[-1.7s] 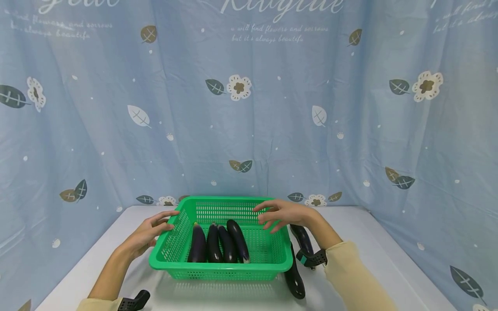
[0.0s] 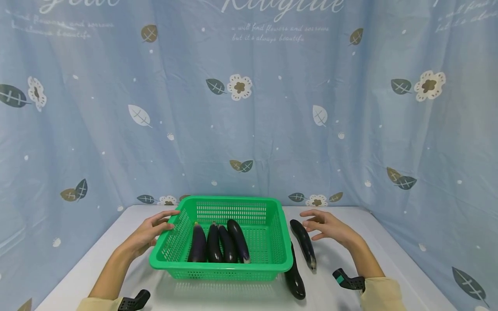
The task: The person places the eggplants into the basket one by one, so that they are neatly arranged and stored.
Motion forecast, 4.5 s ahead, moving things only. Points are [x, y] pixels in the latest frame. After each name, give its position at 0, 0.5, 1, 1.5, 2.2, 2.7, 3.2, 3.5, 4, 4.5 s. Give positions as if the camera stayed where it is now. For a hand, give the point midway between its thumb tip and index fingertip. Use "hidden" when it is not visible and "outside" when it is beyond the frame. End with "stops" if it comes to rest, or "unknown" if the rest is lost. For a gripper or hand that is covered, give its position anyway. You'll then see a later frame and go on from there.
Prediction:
right hand: [303, 221] [303, 226] [300, 229] [298, 234] [296, 235] [296, 235] [297, 235] [297, 235] [298, 235] [298, 231]

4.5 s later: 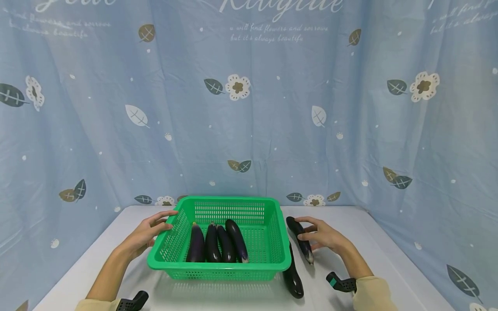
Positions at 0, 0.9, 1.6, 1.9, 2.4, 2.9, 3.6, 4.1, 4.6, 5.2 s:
dark purple eggplant with pale stem end: [301, 238] [301, 229] [299, 223] [297, 221] [291, 217] [283, 215] [270, 218] [262, 223] [257, 227] [252, 231]
right hand: [296, 230] [299, 220] [296, 214] [294, 212] [289, 207] [280, 207] [266, 209] [256, 215] [248, 219] [243, 225]

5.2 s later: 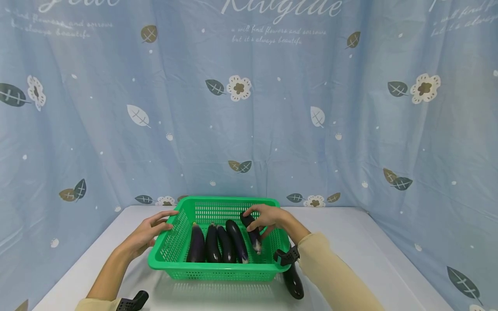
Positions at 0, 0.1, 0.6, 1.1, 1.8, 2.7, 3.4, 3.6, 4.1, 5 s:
right hand: [243, 225] [243, 227] [241, 231] [240, 231] [239, 232] [242, 230] [243, 223] [245, 220] [262, 214] [287, 223]

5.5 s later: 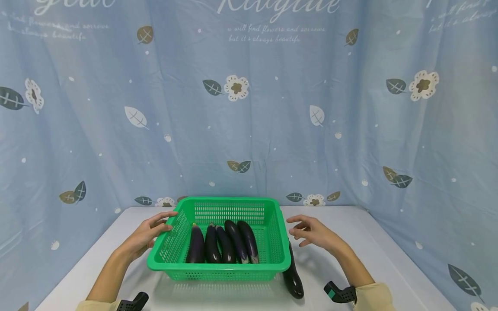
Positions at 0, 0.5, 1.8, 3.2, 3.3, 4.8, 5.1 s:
glossy dark eggplant: [292, 274] [292, 274] [292, 273] [305, 261] stops
right hand: [288, 228] [287, 236] [282, 253] [293, 249] [293, 249] [294, 247] [294, 243]

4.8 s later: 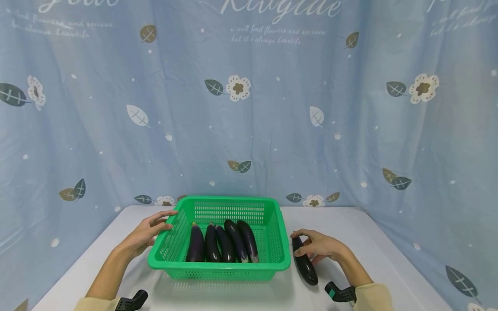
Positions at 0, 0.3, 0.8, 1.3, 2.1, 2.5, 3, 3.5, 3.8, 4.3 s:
glossy dark eggplant: [303, 261] [303, 258] [305, 254] [305, 246] [303, 234] [298, 228] [290, 224] [282, 223] [276, 223] [264, 227]
right hand: [293, 247] [294, 243] [295, 239] [296, 231] [293, 219] [289, 213] [281, 209] [273, 208] [267, 209] [254, 213]

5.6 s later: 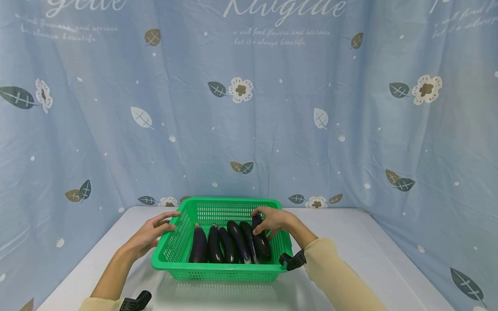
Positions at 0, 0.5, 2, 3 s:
right hand: [250, 226] [250, 227] [250, 226] [282, 216]

